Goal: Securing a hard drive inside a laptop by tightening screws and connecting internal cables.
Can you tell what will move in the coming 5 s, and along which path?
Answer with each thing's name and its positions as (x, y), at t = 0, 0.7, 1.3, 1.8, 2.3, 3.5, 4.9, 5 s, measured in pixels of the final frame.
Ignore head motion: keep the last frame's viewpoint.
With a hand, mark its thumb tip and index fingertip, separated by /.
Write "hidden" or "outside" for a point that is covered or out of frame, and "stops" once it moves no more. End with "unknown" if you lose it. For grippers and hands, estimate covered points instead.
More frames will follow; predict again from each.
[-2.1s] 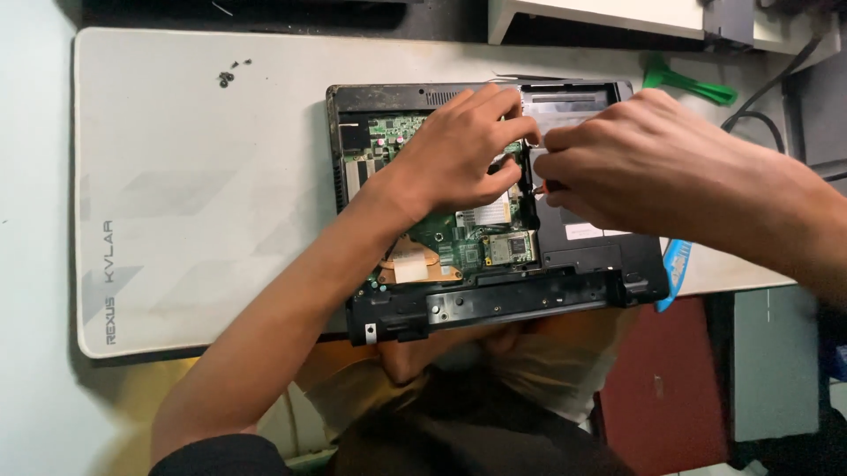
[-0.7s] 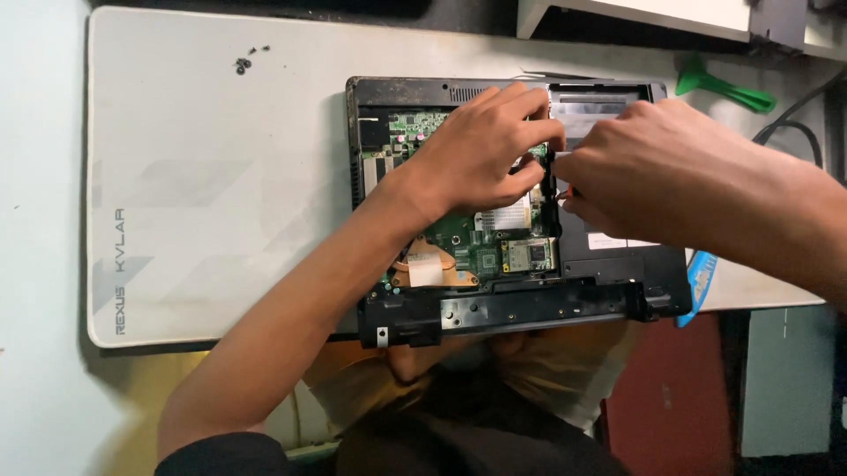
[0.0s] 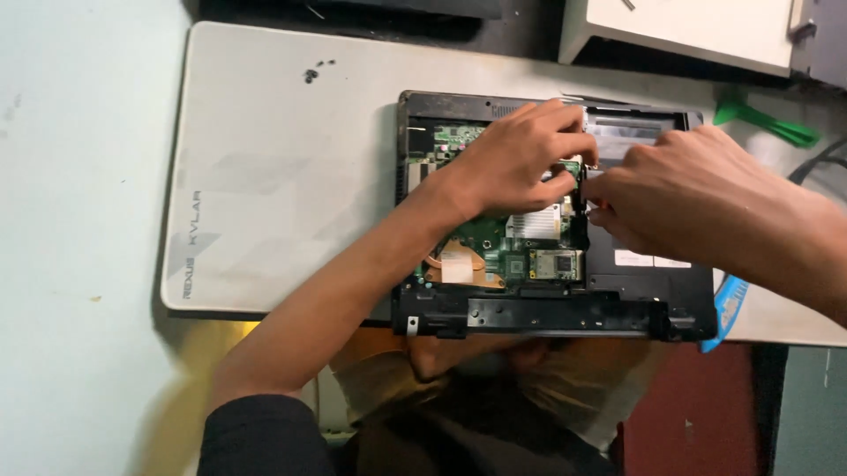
orange and black screwdriver: (600, 208) (612, 194) (641, 180) (397, 43) (389, 47) (619, 104) (610, 105) (609, 105)
small black screw: (331, 61) (331, 61) (331, 61) (331, 61) (331, 61) (552, 94) (541, 91) (542, 90)
left hand: (563, 165)/(583, 161) (577, 169)/(586, 153) (569, 143)/(584, 136) (564, 137)/(568, 124) (566, 138)/(565, 127) (539, 97)/(563, 68) (538, 93)/(544, 91) (537, 93)/(544, 88)
right hand: (615, 203)/(626, 208) (612, 192)/(635, 195) (624, 198)/(652, 190) (402, 51)/(382, 30) (395, 59)/(368, 36) (609, 117)/(597, 94) (596, 118)/(580, 94) (595, 120)/(580, 93)

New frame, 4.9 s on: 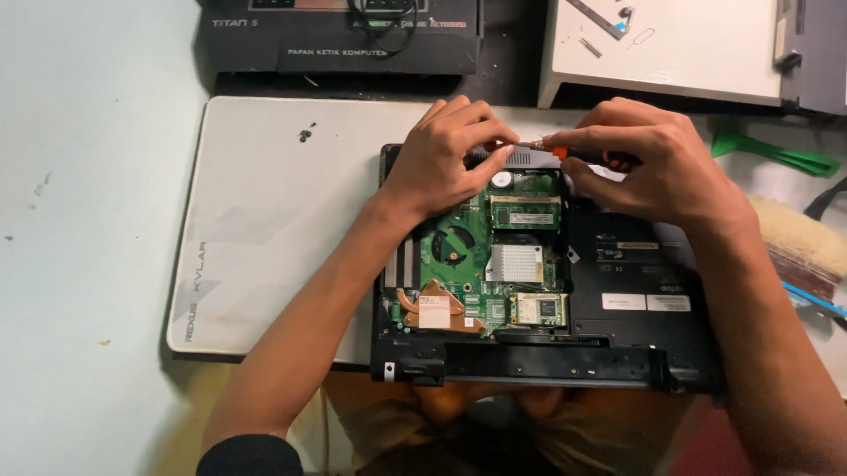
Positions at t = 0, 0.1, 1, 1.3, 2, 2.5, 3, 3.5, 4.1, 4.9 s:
orange and black screwdriver: (582, 153) (582, 153) (456, 109) (421, 112) (385, 119) (402, 112) (398, 131) (391, 140) (395, 117) (390, 132)
small black screw: (515, 144) (514, 143) (385, 144) (349, 144) hidden hidden hidden hidden hidden hidden
left hand: (509, 148)/(514, 145) (508, 148)/(514, 143) (384, 154)/(397, 152) (383, 157)/(394, 154) (378, 167)/(399, 153) (398, 146)/(410, 139) (409, 158)/(418, 116) (403, 163)/(398, 128) (395, 149)/(405, 130) (398, 165)/(391, 135)
right hand: (571, 166)/(550, 145) (572, 167)/(552, 144) (464, 124)/(438, 106) (434, 129)/(411, 115) (386, 131)/(377, 97) (399, 125)/(409, 100) (368, 93)/(444, 106) (362, 104)/(445, 115) (375, 135)/(413, 103) (377, 115)/(444, 130)

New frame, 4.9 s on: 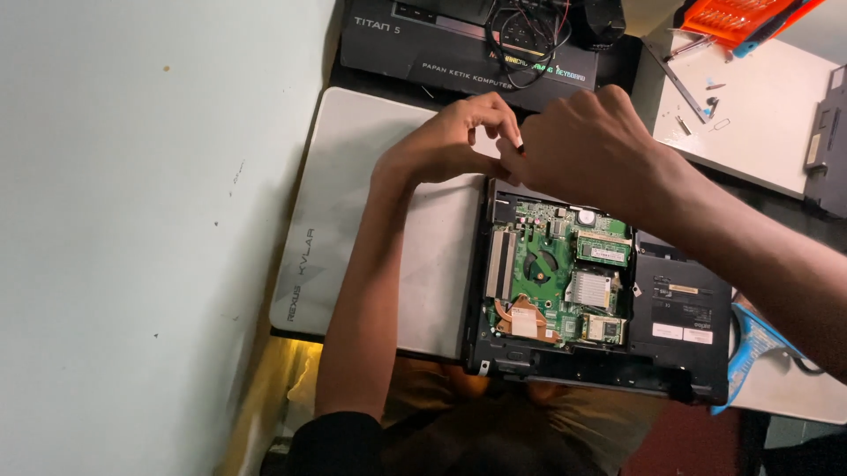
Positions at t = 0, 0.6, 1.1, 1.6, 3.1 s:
orange and black screwdriver: (516, 154) (508, 161) (506, 156) (480, 121) (625, 174)
small black screw: hidden hidden (418, 130) (418, 130) (563, 160)
left hand: (512, 184)/(514, 156) (429, 121)/(445, 123) (407, 115)/(408, 121) (407, 118)/(409, 120) (556, 162)/(560, 160)
right hand: (512, 137)/(571, 164) (512, 158)/(537, 157) (504, 150)/(524, 150) (477, 128)/(471, 110) (615, 181)/(618, 160)

